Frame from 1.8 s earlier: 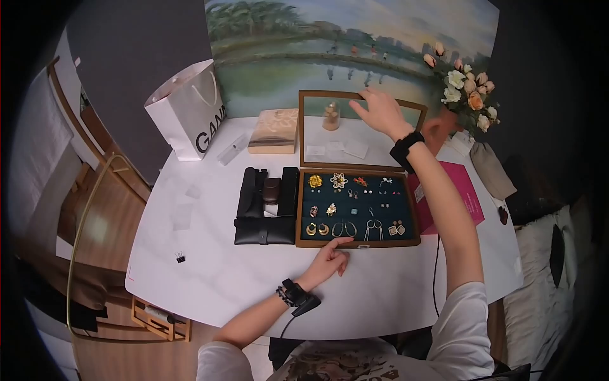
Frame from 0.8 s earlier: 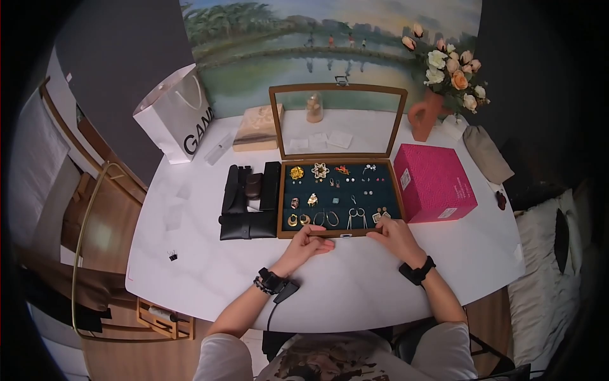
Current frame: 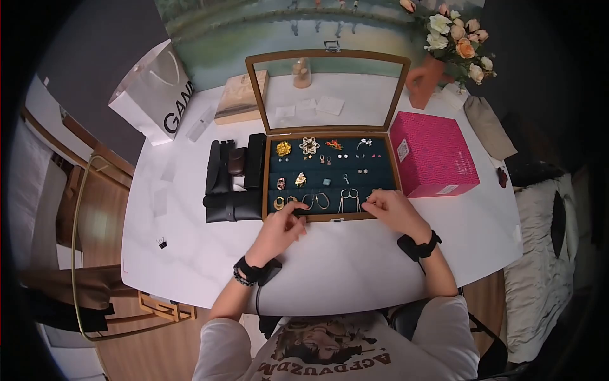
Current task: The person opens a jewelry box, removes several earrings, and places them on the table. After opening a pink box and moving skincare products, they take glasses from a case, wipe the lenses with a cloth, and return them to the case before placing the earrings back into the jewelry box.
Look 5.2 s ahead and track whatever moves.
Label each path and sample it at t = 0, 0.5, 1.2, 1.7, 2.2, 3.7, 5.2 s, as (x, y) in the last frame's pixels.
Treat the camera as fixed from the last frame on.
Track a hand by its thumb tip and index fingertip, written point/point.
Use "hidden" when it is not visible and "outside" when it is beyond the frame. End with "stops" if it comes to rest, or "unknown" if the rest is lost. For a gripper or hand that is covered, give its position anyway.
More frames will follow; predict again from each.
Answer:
gold crescent hoop earring: (291, 201) (292, 202) (292, 205) (293, 223) (292, 234) hidden hidden
left hand: (303, 221)/(306, 210) (282, 212)/(277, 206) (282, 209)/(277, 207) (273, 208)/(269, 209) (285, 239)/(279, 236) (306, 241)/(304, 241) (345, 195)/(343, 189)
right hand: (366, 207)/(374, 208) (301, 206)/(303, 201) (295, 209)/(298, 204) (293, 227)/(297, 222) (295, 238)/(299, 234) (323, 234)/(328, 234) (359, 193)/(362, 191)

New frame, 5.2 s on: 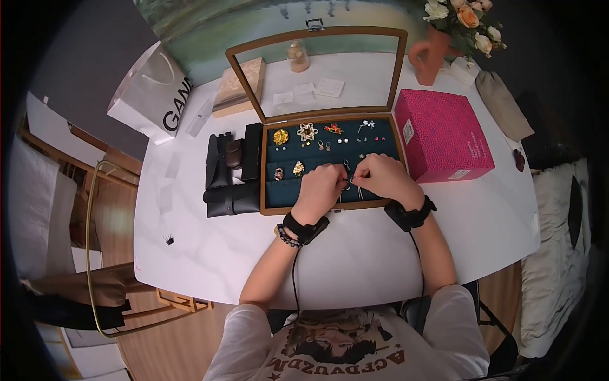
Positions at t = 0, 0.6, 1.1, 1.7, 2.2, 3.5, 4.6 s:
circle earring with dangling chains: (358, 187) (356, 203) (354, 217) (357, 215) stops
square drop earring: (375, 186) (375, 186) (375, 186) (375, 186) (375, 186) hidden (383, 218)
square drop earring: (385, 184) (385, 184) (385, 184) (385, 184) (385, 184) (386, 181) (392, 216)
left hand: (344, 184)/(342, 177) (347, 205)/(345, 202) (350, 215)/(348, 214) (346, 211)/(343, 212) (349, 214)/(347, 215) (377, 176)/(374, 174) (384, 211)/(382, 210)
right hand: (359, 181)/(363, 178) (358, 212)/(358, 216) (354, 222)/(359, 221) (361, 223)/(369, 222) (363, 220)/(371, 221) (392, 171)/(394, 171) (398, 206)/(396, 207)

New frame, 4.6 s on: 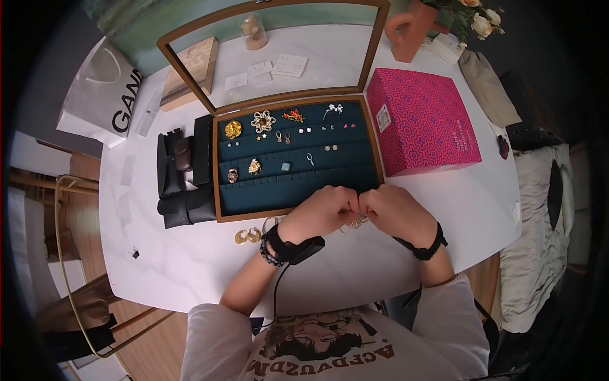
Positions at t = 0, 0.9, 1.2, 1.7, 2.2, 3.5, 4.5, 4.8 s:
rose-gold jeweled earring: (232, 175) (232, 175) (231, 175) (230, 175) (244, 252) hidden hidden hidden
gold leaf-shaped earring: (254, 167) (254, 167) (254, 167) (247, 172) (261, 253) (261, 253) hidden hidden
left hand: (355, 217)/(354, 216) (309, 182)/(302, 179) (227, 178)/(221, 171) (227, 186)/(220, 182) (240, 264)/(240, 253) (292, 171)/(281, 161) (276, 257)/(273, 251) (273, 257)/(274, 249)
right hand: (372, 209)/(369, 210) (351, 186)/(352, 186) (287, 180)/(292, 178) (247, 177)/(254, 174) (263, 252)/(265, 249) (308, 160)/(313, 155) (292, 247)/(290, 242) (288, 248)/(287, 244)

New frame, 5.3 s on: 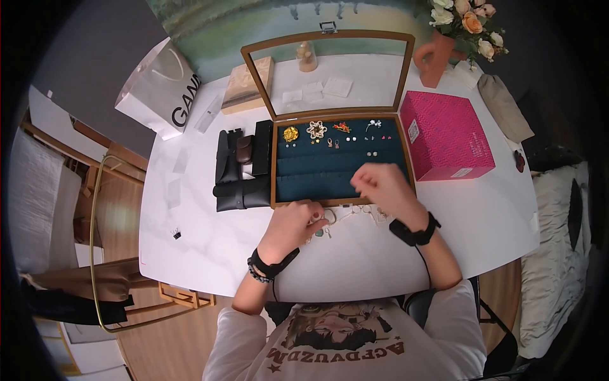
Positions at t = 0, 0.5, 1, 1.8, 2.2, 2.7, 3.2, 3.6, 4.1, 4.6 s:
round silver stud earring: (369, 153) (369, 153) hidden hidden hidden hidden (343, 228) stops
round silver stud earring: (375, 153) (373, 153) hidden hidden hidden (355, 213) (352, 228) stops
left hand: (326, 222)/(320, 217) (367, 164)/(368, 151) (369, 148)/(367, 146) (348, 226)/(347, 223) (344, 228)/(344, 226) (343, 230)/(343, 226) (334, 210)/(333, 206) (290, 150)/(287, 142) (286, 146)/(282, 145) (291, 148)/(288, 146)
right hand: (356, 181)/(359, 183) (375, 157)/(375, 152) (381, 147)/(384, 149) (379, 149)/(379, 147) (378, 149)/(381, 148) (363, 215)/(362, 216) (362, 208)/(361, 206) (351, 180)/(351, 180) (295, 143)/(296, 141) (302, 148)/(305, 144)

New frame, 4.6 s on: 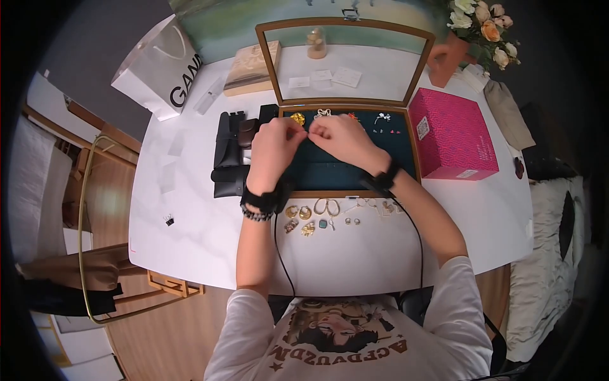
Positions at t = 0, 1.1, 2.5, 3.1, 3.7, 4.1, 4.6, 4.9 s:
pink stud earring: (398, 131) (398, 131) (397, 129) (399, 195) (402, 221) stops
pink stud earring: (392, 131) (392, 131) (392, 129) (391, 129) (402, 213) (397, 227) stops
left hand: (302, 134)/(298, 131) (373, 221)/(370, 220) (394, 127)/(390, 126) (393, 130)/(389, 127) (406, 214)/(403, 211) (398, 231)/(398, 223) (337, 153)/(332, 144) (320, 133)/(316, 125)
right hand: (314, 135)/(316, 132) (382, 228)/(381, 224) (404, 133)/(402, 129) (406, 199)/(405, 198) (409, 225)/(409, 224) (408, 228)/(409, 227) (379, 179)/(380, 179) (330, 128)/(330, 128)

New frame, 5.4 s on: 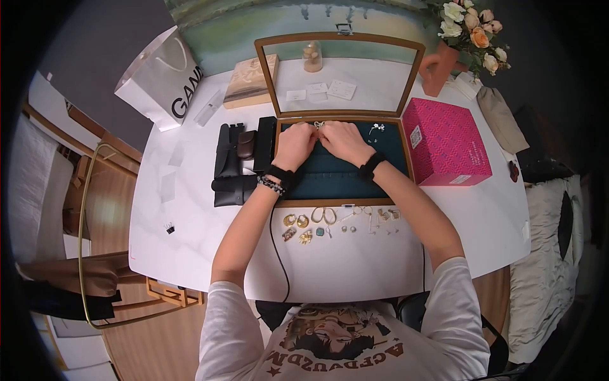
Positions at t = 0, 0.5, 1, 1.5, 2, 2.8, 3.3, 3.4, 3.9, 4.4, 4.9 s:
small gold stud earring: (317, 137) (316, 138) (303, 204) (293, 257) stops
small gold stud earring: (321, 137) (320, 137) (321, 135) (314, 162) (298, 251) (302, 256) stops
small rose-gold drop earring: hidden hidden hidden hidden hidden (336, 147) (336, 147) (337, 146) (316, 246) stops
small rose-gold drop earring: hidden hidden hidden hidden hidden (340, 147) (343, 142) (343, 150) (329, 250) (323, 250) (322, 250)
left hand: (315, 136)/(314, 136) (316, 136)/(312, 135) (300, 209)/(301, 209) (290, 261)/(290, 259) (293, 257)/(293, 253) (338, 149)/(329, 146) (336, 147)/(331, 146) (335, 146)/(331, 145) (315, 243)/(318, 242) (319, 247)/(317, 245) (356, 148)/(352, 141)
right hand: (324, 137)/(325, 137) (323, 136)/(326, 135) (329, 137)/(328, 135) (318, 163)/(320, 165) (309, 256)/(308, 254) (342, 147)/(347, 147) (346, 141)/(352, 142) (347, 150)/(353, 150) (333, 248)/(334, 247) (333, 244)/(333, 244) (366, 147)/(364, 145)

